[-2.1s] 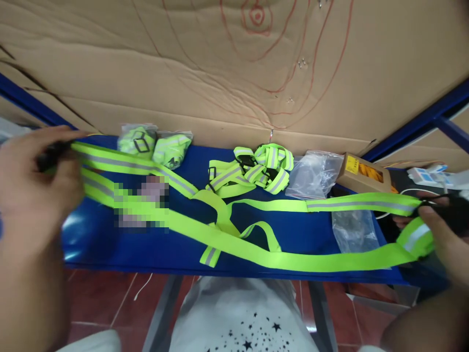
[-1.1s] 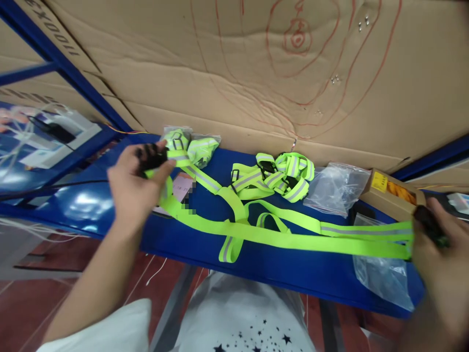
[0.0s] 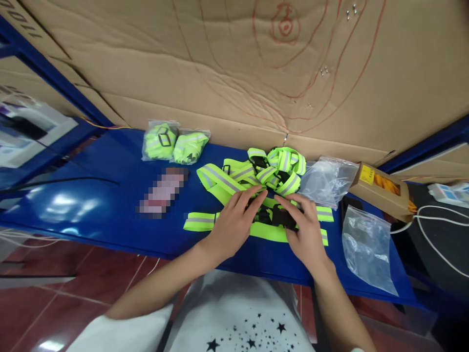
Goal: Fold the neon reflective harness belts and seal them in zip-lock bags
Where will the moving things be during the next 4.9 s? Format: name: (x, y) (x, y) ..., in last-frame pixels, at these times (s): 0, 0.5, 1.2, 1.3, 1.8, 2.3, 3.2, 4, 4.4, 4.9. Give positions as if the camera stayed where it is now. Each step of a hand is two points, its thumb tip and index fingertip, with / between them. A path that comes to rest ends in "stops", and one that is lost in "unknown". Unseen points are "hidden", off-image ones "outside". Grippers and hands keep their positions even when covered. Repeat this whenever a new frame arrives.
neon reflective harness belt: (267, 219) (272, 219) (287, 183) (288, 182) (301, 162) (300, 169) (282, 179) (287, 173) (285, 169) (284, 163)
left hand: (246, 213)/(269, 193) (254, 212)/(281, 179) (285, 161)/(301, 50) (295, 165)/(294, 43) (287, 171)/(313, 168) (282, 176)/(287, 177) (310, 181)/(310, 149) (309, 179)/(321, 171) (295, 135)/(320, 159) (302, 165)/(314, 161)
right hand: (291, 225)/(274, 198) (284, 223)/(277, 185) (314, 177)/(296, 147) (316, 163)/(301, 137) (344, 142)/(332, 138) (338, 159)/(332, 125) (303, 156)/(295, 141) (309, 155)/(323, 127) (325, 160)/(299, 146) (303, 152)/(309, 128)

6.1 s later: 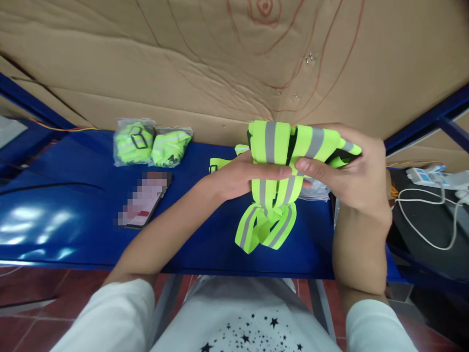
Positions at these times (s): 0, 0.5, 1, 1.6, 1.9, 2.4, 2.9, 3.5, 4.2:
neon reflective harness belt: (284, 158) (290, 162) (278, 159) (281, 167) (299, 172) (305, 168) (259, 177) (275, 184) (282, 182)
left hand: (297, 173)/(306, 159) (291, 184)/(308, 173) (291, 170)/(295, 153) (285, 166)/(286, 148) (291, 199)/(310, 158) (308, 204)/(317, 185) (265, 126)/(289, 131) (292, 164)/(290, 138) (272, 217)/(298, 179)
right hand: (290, 173)/(296, 136) (303, 173)/(297, 141) (314, 196)/(314, 104) (278, 172)/(278, 138) (298, 167)/(294, 129) (309, 174)/(317, 130) (281, 191)/(264, 196) (272, 203)/(261, 140) (284, 184)/(281, 174)

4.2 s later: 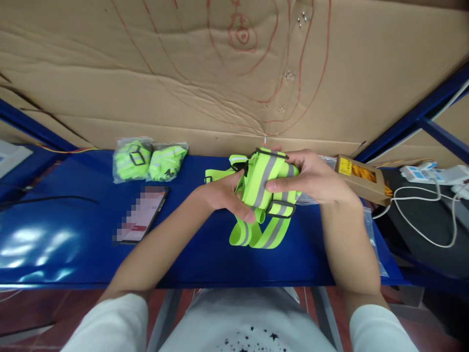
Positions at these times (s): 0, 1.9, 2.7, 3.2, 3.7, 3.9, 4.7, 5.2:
neon reflective harness belt: (267, 190) (245, 165) (246, 161) (259, 150) (360, 109) (392, 100) (282, 224) (265, 227)
clear zip-lock bag: (307, 172) (307, 172) (307, 172) (307, 172) (307, 172) (311, 182) (221, 192) (237, 198)
left hand: (258, 224)/(284, 185) (224, 126)/(268, 149) unknown
right hand: (266, 192)/(266, 182) (260, 165)/(233, 145) (252, 160)/(247, 136) (249, 168)/(267, 132) (338, 130)/(383, 88) (365, 123)/(438, 62) (283, 242)/(278, 201) (266, 241)/(258, 214)

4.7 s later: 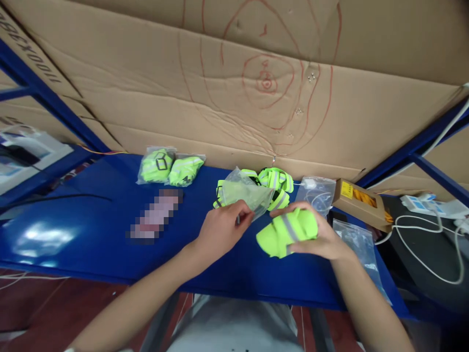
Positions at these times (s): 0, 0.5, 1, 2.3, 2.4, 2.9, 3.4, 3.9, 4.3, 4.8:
neon reflective harness belt: (287, 232) (269, 236) (269, 241) (292, 206) (290, 206) (282, 215) (276, 230) (275, 238) (272, 240) (270, 244)
clear zip-lock bag: (245, 194) (255, 201) (249, 206) (251, 210) (246, 207) (249, 207) (248, 211) (254, 216) (256, 217) (254, 220)
left hand: (250, 215)/(246, 220) (243, 215)/(247, 212) (254, 181)/(249, 181) (237, 206)/(237, 184) (251, 241)/(265, 206) (259, 234)/(265, 198) (257, 237)/(265, 209) (260, 247)/(271, 212) (259, 251)/(272, 213) (257, 260)/(275, 213)
right hand: (288, 248)/(285, 211) (270, 250)/(263, 224) (271, 251)/(263, 228) (291, 202)/(289, 193) (288, 203)/(287, 195) (281, 215)/(281, 200) (270, 230)/(269, 216) (268, 224)/(265, 219) (265, 224)/(267, 217) (266, 221)/(263, 226)

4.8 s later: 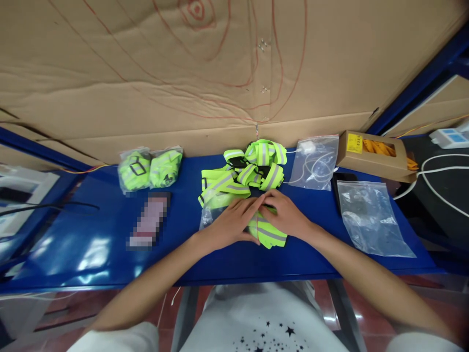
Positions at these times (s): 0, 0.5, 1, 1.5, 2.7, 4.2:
neon reflective harness belt: (267, 228) (260, 211) (260, 203) (264, 197) (250, 207) (238, 243)
clear zip-lock bag: (227, 217) (221, 207) (216, 204) (222, 201) (243, 207) (235, 242)
left hand: (259, 244)/(265, 196) (256, 236)/(256, 182) (260, 221)/(258, 182) (273, 215)/(281, 182) (261, 221)/(256, 196) (246, 214)/(255, 215)
right hand: (259, 205)/(257, 210) (259, 209)/(257, 192) (258, 207)/(256, 180) (265, 200)/(268, 191) (260, 214)/(245, 201) (262, 213)/(255, 208)

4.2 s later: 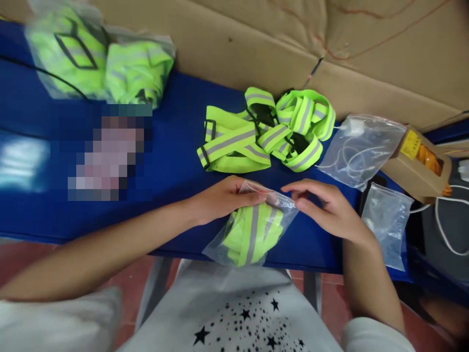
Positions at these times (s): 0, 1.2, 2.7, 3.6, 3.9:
neon reflective harness belt: (253, 232) (244, 211) (245, 218) (245, 213) (247, 220)
clear zip-lock bag: (249, 229) (243, 209) (244, 218) (244, 212) (246, 217)
left hand: (273, 198)/(280, 201) (254, 160)/(266, 177) (256, 172)/(266, 174) (251, 162)/(264, 163) (255, 169)/(269, 169)
right hand: (294, 202)/(283, 191) (294, 194)/(293, 191) (291, 186)/(287, 190) (296, 181)/(295, 185) (295, 186)/(294, 189)

